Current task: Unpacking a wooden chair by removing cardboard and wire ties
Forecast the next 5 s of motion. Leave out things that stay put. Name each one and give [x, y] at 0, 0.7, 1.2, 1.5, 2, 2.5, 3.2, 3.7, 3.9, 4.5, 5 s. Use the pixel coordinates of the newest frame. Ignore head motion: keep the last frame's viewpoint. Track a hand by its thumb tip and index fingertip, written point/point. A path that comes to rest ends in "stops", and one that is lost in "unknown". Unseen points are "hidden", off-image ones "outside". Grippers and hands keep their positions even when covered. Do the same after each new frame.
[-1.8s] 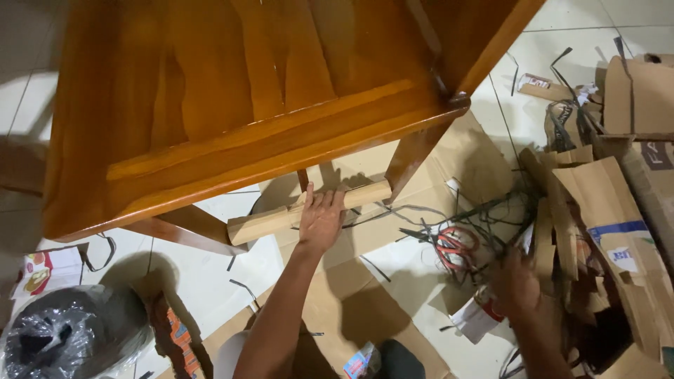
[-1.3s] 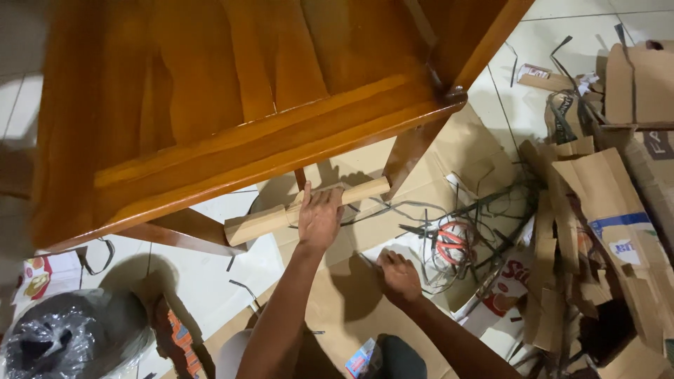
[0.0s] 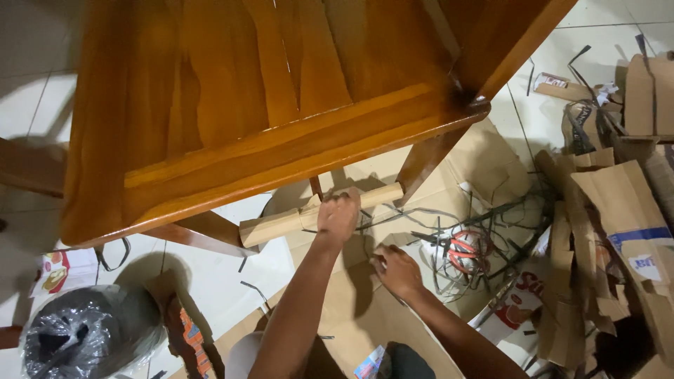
short dark tie strip: [377, 258] [393, 245] [401, 245] [401, 249] [402, 255] [378, 218] [375, 199] [378, 205] [382, 200] stops
left hand: [351, 208]/[349, 209] [375, 206]/[355, 204] [372, 202]/[354, 205] [370, 202]/[355, 202] [370, 201]/[356, 201] [368, 202]/[361, 197] [374, 188]/[373, 185] [374, 194]/[376, 191] [379, 193]/[378, 196] [376, 201]/[376, 201] [375, 199]/[374, 199]
right hand: [377, 264]/[377, 256] [397, 239]/[393, 236] [397, 239]/[397, 240] [381, 267]/[378, 258] [404, 254]/[403, 251] [384, 208]/[382, 211] [377, 191]/[379, 209] [385, 215]/[383, 213] [382, 216]/[383, 209] [382, 208]/[374, 206] [383, 204]/[387, 203]

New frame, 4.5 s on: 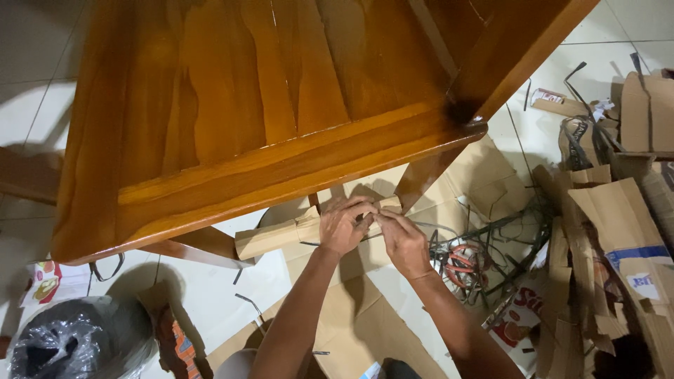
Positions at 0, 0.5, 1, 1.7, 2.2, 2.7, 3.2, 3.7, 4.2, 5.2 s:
left hand: [374, 213]/[374, 214] [373, 212]/[372, 211] [371, 208]/[369, 204] [374, 204]/[372, 205] [370, 201]/[367, 205] [376, 199]/[375, 204] [377, 205]/[377, 203] [372, 208]/[377, 202] stops
right hand: [380, 221]/[372, 218] [382, 216]/[386, 215] [385, 215]/[383, 218] [382, 209]/[381, 212] [384, 224]/[382, 222] [380, 224]/[379, 223] [381, 212]/[384, 215] [381, 214]/[378, 210] stops

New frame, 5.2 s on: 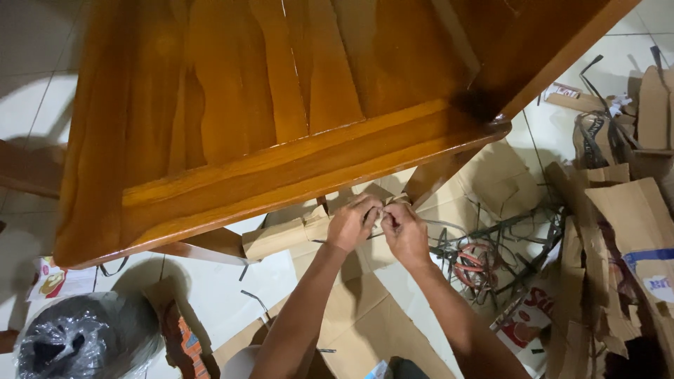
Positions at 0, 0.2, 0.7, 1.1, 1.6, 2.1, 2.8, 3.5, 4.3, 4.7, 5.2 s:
longer dark tie strip: hidden hidden hidden hidden hidden hidden hidden hidden [486, 242] [399, 319] [383, 267]
left hand: [378, 210]/[379, 208] [378, 210]/[379, 209] [379, 212]/[380, 210] [378, 211]/[378, 210] [377, 210]/[375, 208] [373, 221]/[381, 209] [338, 307]/[347, 293] [376, 329]/[383, 324] [383, 341]/[390, 333] [384, 321]/[384, 303] [341, 255]/[335, 238]
right hand: [386, 216]/[384, 211] [388, 215]/[384, 211] [386, 214]/[385, 210] [385, 215]/[385, 211] [389, 232]/[386, 229] [432, 263]/[431, 255] [365, 245]/[362, 227] [465, 298]/[461, 286] [474, 279]/[464, 276] [400, 306]/[402, 313] [384, 278]/[383, 288]

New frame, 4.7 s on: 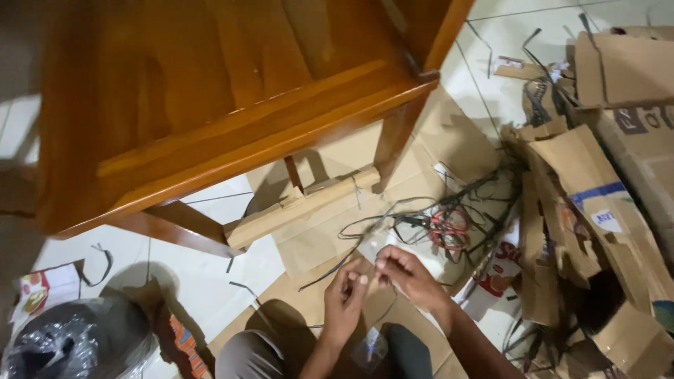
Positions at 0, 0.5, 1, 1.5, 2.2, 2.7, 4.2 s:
longer dark tie strip: [379, 276] [363, 238] [324, 205] [319, 212] [315, 199] [321, 207] [321, 196]
left hand: [365, 279]/[364, 265] [320, 227]/[312, 211] [314, 206]/[308, 196] [311, 211]/[309, 190] [313, 189]/[315, 192] [312, 196]/[313, 198] [311, 196]/[310, 191]
right hand: [378, 264]/[380, 270] [364, 248]/[365, 257] [333, 208]/[330, 214] [319, 206]/[328, 210] [314, 195]/[324, 209] [323, 215]/[322, 217] [327, 207]/[324, 208]

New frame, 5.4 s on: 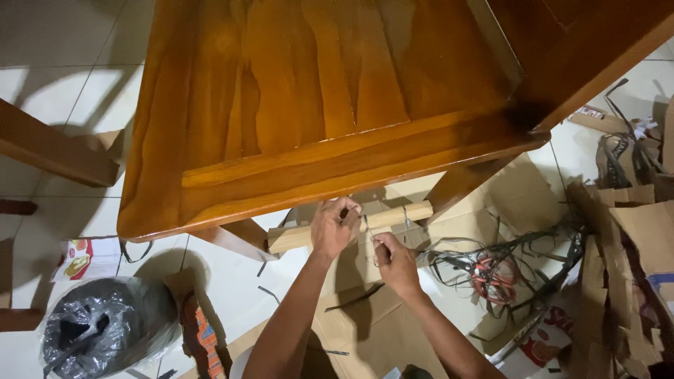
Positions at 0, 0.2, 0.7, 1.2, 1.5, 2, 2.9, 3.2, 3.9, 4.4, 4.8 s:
left hand: [359, 209]/[356, 213] [357, 208]/[354, 211] [361, 209]/[358, 214] [355, 209]/[356, 214] [361, 221]/[359, 218] stops
right hand: [376, 244]/[372, 240] [377, 250]/[370, 240] [378, 256]/[372, 251] [381, 249]/[372, 238] [378, 239]/[374, 231] [367, 226]/[365, 226] [370, 222]/[372, 220] [370, 224]/[363, 217] [370, 228]/[367, 223] stops

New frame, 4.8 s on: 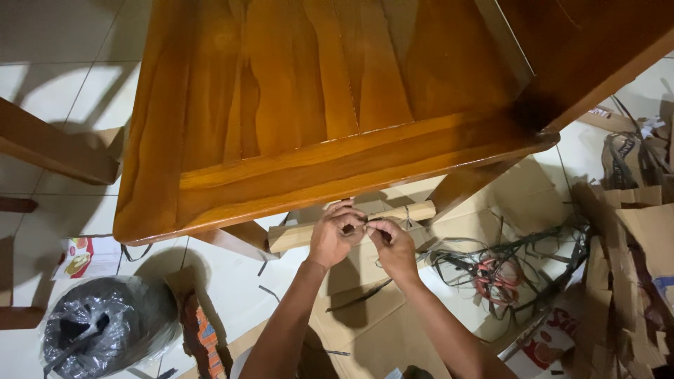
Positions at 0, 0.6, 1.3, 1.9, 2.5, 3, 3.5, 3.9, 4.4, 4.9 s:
longer dark tie strip: [366, 224] [370, 232] stops
left hand: [364, 227]/[363, 227] [360, 223]/[359, 223] [366, 223]/[362, 224] [363, 223]/[364, 225] [382, 257]/[385, 250] [435, 360]/[431, 355] [418, 359]/[421, 360] [420, 363]/[420, 361] [337, 356]/[350, 334] [341, 342]/[343, 325]
right hand: [369, 231]/[368, 225] [375, 247]/[372, 249] [375, 255]/[369, 249] [383, 270]/[372, 261] [444, 319]/[438, 310] [483, 289]/[488, 272] [513, 309]/[520, 300] [476, 294]/[471, 279] [443, 302]/[443, 297] [397, 326]/[394, 324]

